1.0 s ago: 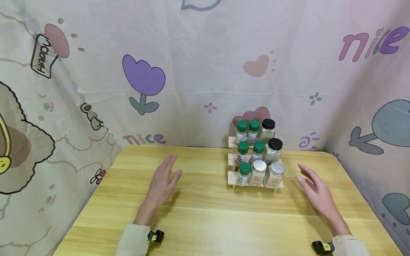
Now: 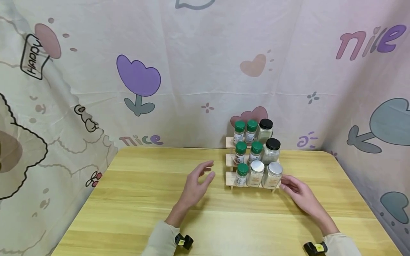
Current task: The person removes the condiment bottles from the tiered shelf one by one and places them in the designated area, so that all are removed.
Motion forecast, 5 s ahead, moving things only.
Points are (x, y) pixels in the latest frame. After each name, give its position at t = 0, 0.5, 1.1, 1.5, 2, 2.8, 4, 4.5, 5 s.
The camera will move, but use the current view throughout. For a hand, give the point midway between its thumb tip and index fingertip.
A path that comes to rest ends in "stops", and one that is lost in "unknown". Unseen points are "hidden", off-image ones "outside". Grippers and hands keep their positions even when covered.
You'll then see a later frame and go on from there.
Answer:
green-capped bottle of pale spice: (242, 175) (242, 175) (241, 175) (239, 174) (223, 167) (209, 158) stops
left hand: (210, 169) (230, 172) (239, 171) (236, 170) (220, 164) (205, 155) (207, 152) (207, 152) (202, 149)

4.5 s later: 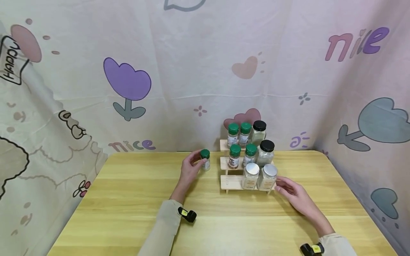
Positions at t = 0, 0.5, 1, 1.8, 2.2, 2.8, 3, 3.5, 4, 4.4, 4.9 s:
silver-lidded glass spice jar: (250, 176) (250, 176) (250, 176) (250, 176) (250, 176) (251, 176) (250, 177) (246, 177) (237, 172) (228, 167) (210, 158)
left hand: (201, 156) (196, 152) (212, 157) (243, 174) (245, 174) (246, 175) (246, 176) (242, 175) (232, 169) (221, 164) (203, 156)

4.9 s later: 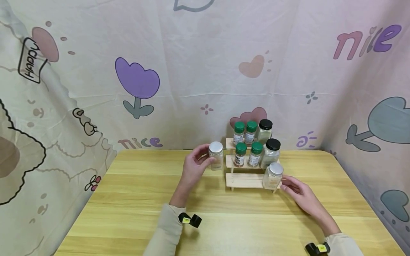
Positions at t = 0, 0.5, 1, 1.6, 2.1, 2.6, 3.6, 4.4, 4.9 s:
silver-lidded glass spice jar: (216, 156) (202, 151) (195, 151) (194, 154) (195, 156) stops
left hand: (209, 154) (194, 148) (187, 149) (185, 152) (186, 153) (189, 154) (185, 152) (196, 147) (219, 160)

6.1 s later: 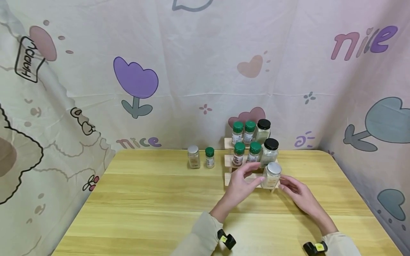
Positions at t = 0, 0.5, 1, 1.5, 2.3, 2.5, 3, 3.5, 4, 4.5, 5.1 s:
silver-lidded glass spice jar: (271, 176) (271, 175) (272, 176) (272, 179) (262, 182) (255, 182) (240, 179) (224, 174) (203, 162) (191, 158) (180, 156)
left hand: (260, 172) (267, 173) (269, 173) (270, 177) (259, 181) (252, 180) (236, 176) (218, 170) (197, 159) (182, 155) (171, 153)

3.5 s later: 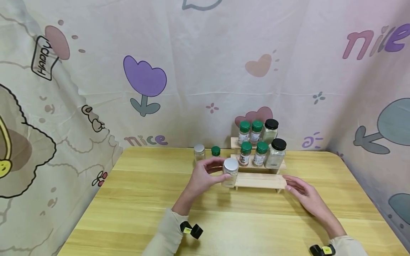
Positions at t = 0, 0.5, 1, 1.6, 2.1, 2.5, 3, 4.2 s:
silver-lidded glass spice jar: (230, 173) (210, 161) (197, 156) (187, 155) (183, 153) stops
left hand: (224, 169) (203, 158) (189, 154) (178, 152) (174, 151) (173, 150) (173, 152) (171, 146)

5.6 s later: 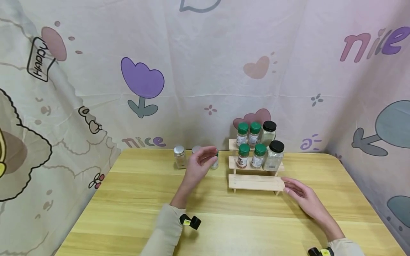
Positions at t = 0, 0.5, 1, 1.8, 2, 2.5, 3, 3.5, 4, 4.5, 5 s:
green-capped bottle of red spice: (243, 156) (243, 156) (243, 155) (243, 159) (242, 160) (235, 164) (224, 166) (217, 169) (214, 172) stops
left hand: (213, 154) (230, 153) (240, 150) (243, 152) (242, 153) (234, 157) (222, 159) (215, 162) (211, 167) stops

